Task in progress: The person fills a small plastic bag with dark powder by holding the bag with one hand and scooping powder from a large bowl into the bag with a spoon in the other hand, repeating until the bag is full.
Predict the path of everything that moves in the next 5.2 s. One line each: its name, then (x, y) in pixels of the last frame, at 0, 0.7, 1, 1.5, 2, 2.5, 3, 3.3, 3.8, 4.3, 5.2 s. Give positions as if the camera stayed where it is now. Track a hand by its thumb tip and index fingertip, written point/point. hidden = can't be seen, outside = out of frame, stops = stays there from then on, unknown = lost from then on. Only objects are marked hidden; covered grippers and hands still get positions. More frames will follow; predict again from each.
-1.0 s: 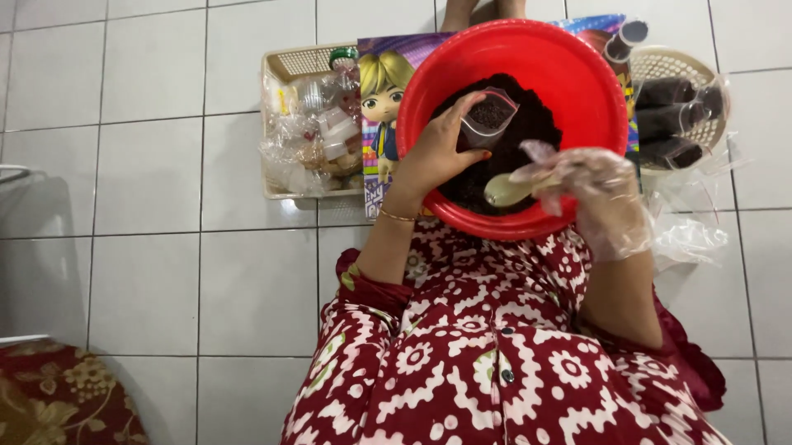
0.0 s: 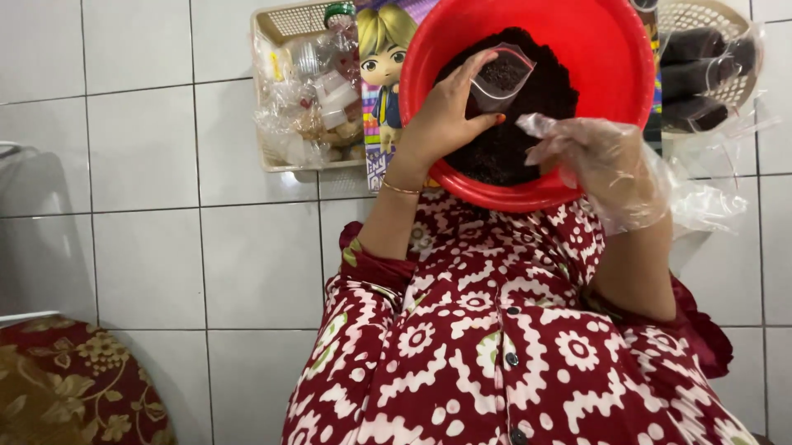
pale green plastic spoon: hidden (586, 78) (585, 59) (576, 88) (566, 121) (578, 85) (566, 110) (559, 125) (546, 151) (552, 47) (563, 117)
right hand: (558, 143)/(544, 139) (647, 88)/(648, 97) (627, 96)/(616, 98) (536, 155)/(525, 143) (634, 113)/(643, 97) (621, 108)/(618, 98) (538, 166)/(524, 155) (568, 158)/(550, 144) (598, 128)/(598, 121) (593, 94)/(602, 77) (654, 113)/(657, 98)

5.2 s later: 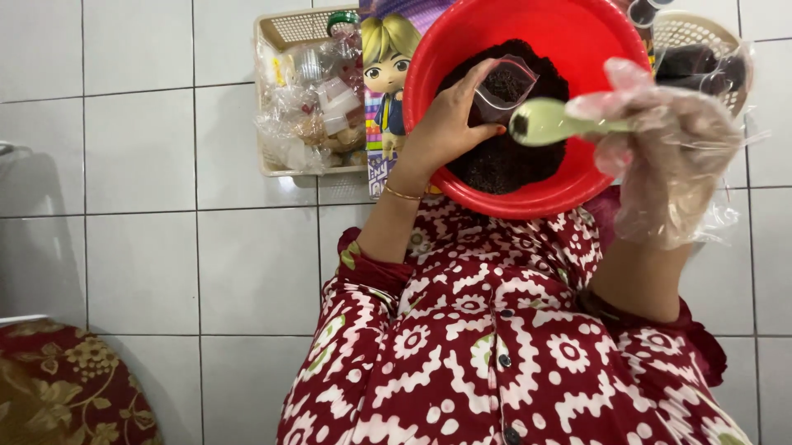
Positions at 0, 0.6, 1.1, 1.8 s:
small clear zip bag of dark powder: (504, 89) (507, 90) (545, 101) (702, 72)
pale green plastic spoon: (564, 124) (563, 99) (585, 144) (585, 144)
left hand: (496, 135)/(494, 58) (499, 136)/(498, 66) (530, 142)/(547, 72) (669, 119)/(721, 48)
right hand: (652, 122)/(655, 106) (606, 110)/(587, 111) (584, 147)/(609, 71) (744, 75)/(753, 76)

